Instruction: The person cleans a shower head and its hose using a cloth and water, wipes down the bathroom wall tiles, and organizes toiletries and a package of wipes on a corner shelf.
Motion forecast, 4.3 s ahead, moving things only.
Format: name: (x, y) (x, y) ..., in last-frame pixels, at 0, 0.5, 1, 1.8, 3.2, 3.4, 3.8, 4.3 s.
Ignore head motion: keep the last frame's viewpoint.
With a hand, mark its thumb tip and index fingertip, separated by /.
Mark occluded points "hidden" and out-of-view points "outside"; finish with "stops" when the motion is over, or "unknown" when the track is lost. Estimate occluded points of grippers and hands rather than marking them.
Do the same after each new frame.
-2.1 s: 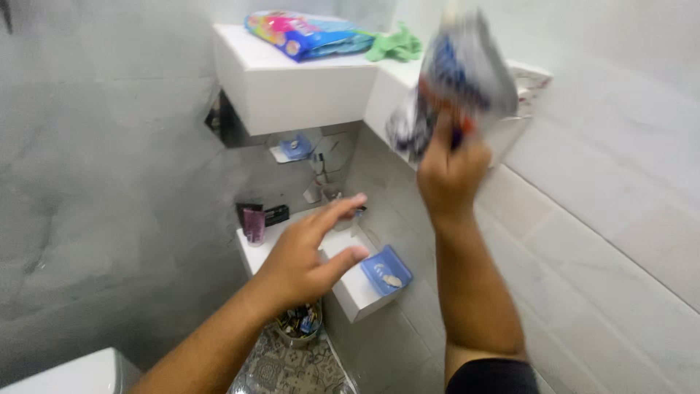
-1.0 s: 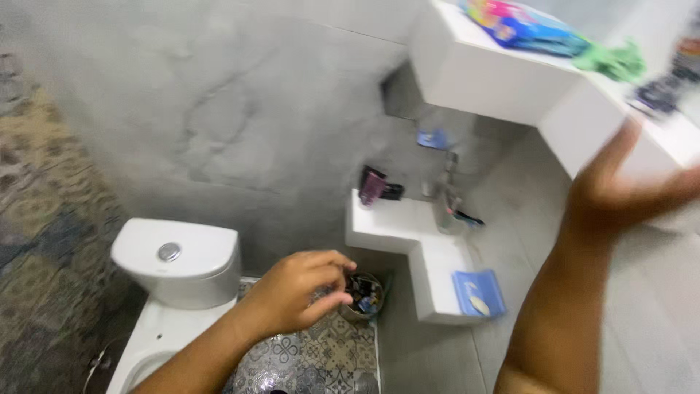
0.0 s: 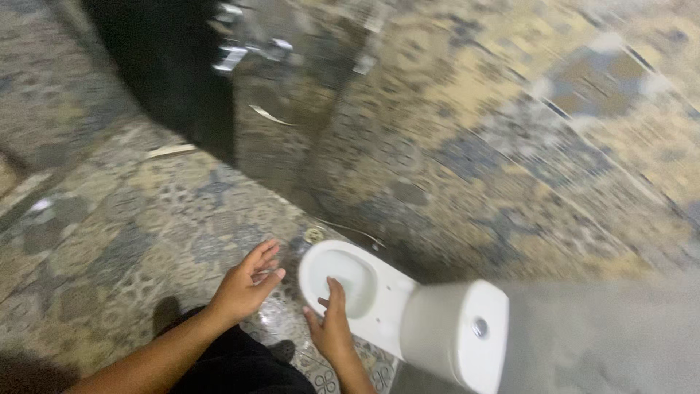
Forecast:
long-handled floor brush: (170, 150) (170, 150) (170, 150) (72, 76) (214, 206) (240, 204) (280, 193) (291, 186)
left hand: (280, 273)/(272, 239) (52, 239)/(41, 217) outside (1, 173)/(14, 172) (208, 212)/(225, 208) (237, 203)/(243, 198) (291, 183)/(293, 180) (315, 167)/(311, 169)
right hand: (303, 309)/(329, 276) (123, 242)/(131, 201) (76, 166)/(74, 134) (55, 69)/(65, 64) (195, 213)/(215, 199) (219, 229)/(247, 221) (251, 259)/(273, 253) (272, 270)/(288, 267)

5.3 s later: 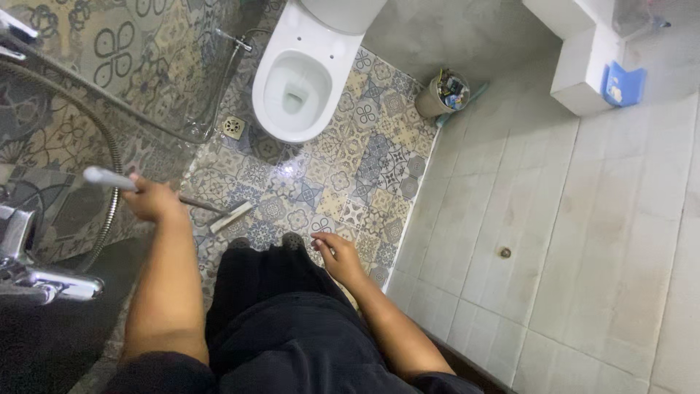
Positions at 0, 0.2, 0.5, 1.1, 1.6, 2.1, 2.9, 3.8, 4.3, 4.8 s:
long-handled floor brush: (182, 199) (174, 200) (171, 194) (169, 208) (313, 145) stops
left hand: (132, 174)/(136, 178) (128, 189)/(135, 197) (142, 179)/(128, 191) (145, 207)/(135, 216) (191, 226)/(190, 236) (345, 189)/(350, 168) (494, 114)/(496, 109) outside unknown
right hand: (318, 242)/(312, 235) (314, 241)/(308, 235) (287, 242)/(281, 235) (263, 257)/(259, 249) (248, 254)/(244, 243) (400, 203)/(417, 176) (548, 145)/(567, 127) (617, 23)/(637, 1) (675, 19)/(687, 1) (677, 34)/(683, 17)

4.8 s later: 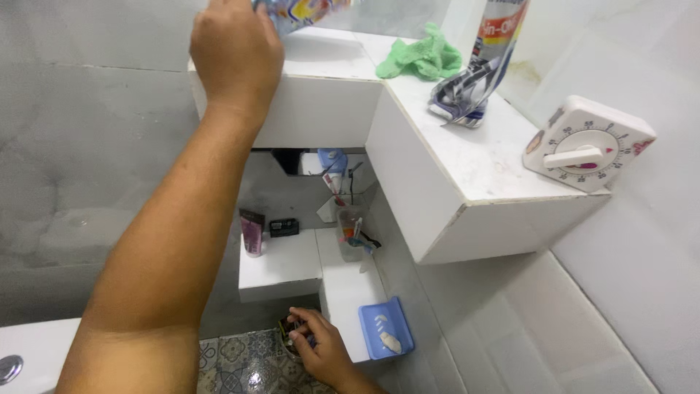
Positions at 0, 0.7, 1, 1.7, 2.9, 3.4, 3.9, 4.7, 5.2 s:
blue detergent powder bag: (301, 11) (195, 247) (267, 338) (267, 298) (248, 350) (280, 345) (267, 358) outside outside
left hand: (259, 13)/(255, 13) (167, 308)/(170, 306) outside/(257, 392) outside (253, 384)/(267, 368) (284, 374)/(297, 369) (270, 387)/(283, 381) outside outside
right hand: (293, 333)/(292, 309) (248, 349)/(278, 330) (244, 379)/(276, 343) (268, 335)/(280, 318) (254, 390)/(261, 376) (282, 385)/(288, 376) outside/(277, 386) outside outside

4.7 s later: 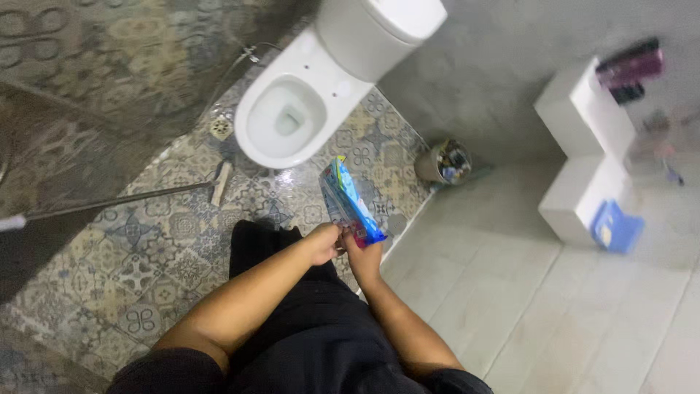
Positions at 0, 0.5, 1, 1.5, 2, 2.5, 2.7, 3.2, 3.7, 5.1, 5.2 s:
blue detergent powder bag: (349, 202) (288, 197) (387, 209) (476, 220) (461, 255) (382, 236) (359, 238) (369, 285) (268, 283) (112, 316) (161, 318)
left hand: (343, 227)/(349, 230) (294, 225)/(301, 225) (368, 240)/(371, 238) (410, 266)/(411, 263) (416, 286)/(411, 285) (351, 263)/(354, 261) (322, 266)/(328, 262) (329, 317)/(336, 310) (260, 314)/(269, 314) outside/(122, 372) (120, 393)/(145, 370)
right hand: (346, 230)/(350, 225) (295, 230)/(298, 225) (380, 235)/(384, 232) (460, 244)/(467, 245) (443, 273)/(449, 276) (373, 264)/(376, 264) (346, 264)/(349, 263) (351, 308)/(359, 310) (266, 317)/(272, 312) (128, 349)/(134, 340) (170, 351)/(178, 344)

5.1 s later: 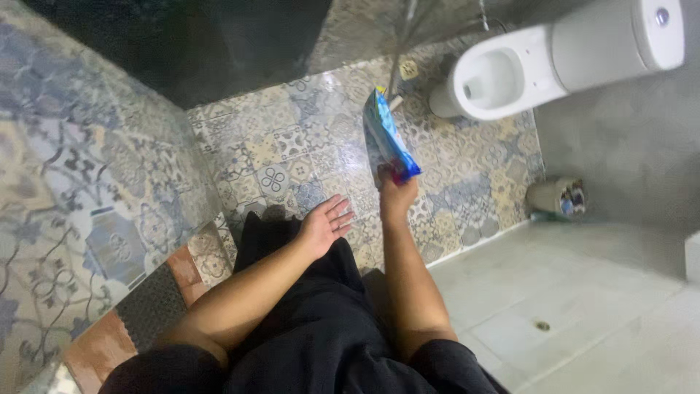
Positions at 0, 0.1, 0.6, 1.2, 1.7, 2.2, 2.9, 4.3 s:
blue detergent powder bag: (388, 134) (417, 155) (524, 256) (525, 277) (449, 225) (460, 186) (684, 265) outside
left hand: (330, 202)/(340, 196) (345, 209)/(356, 204) (422, 224)/(427, 227) (453, 219)/(455, 224) (411, 185)/(415, 185) (328, 191)/(335, 189) (430, 183)/(435, 186) outside
right hand: (384, 168)/(393, 163) (410, 188)/(419, 184) (505, 269)/(512, 273) (508, 290)/(516, 295) (446, 247)/(452, 244) (456, 213)/(462, 207) (636, 274)/(635, 259) outside

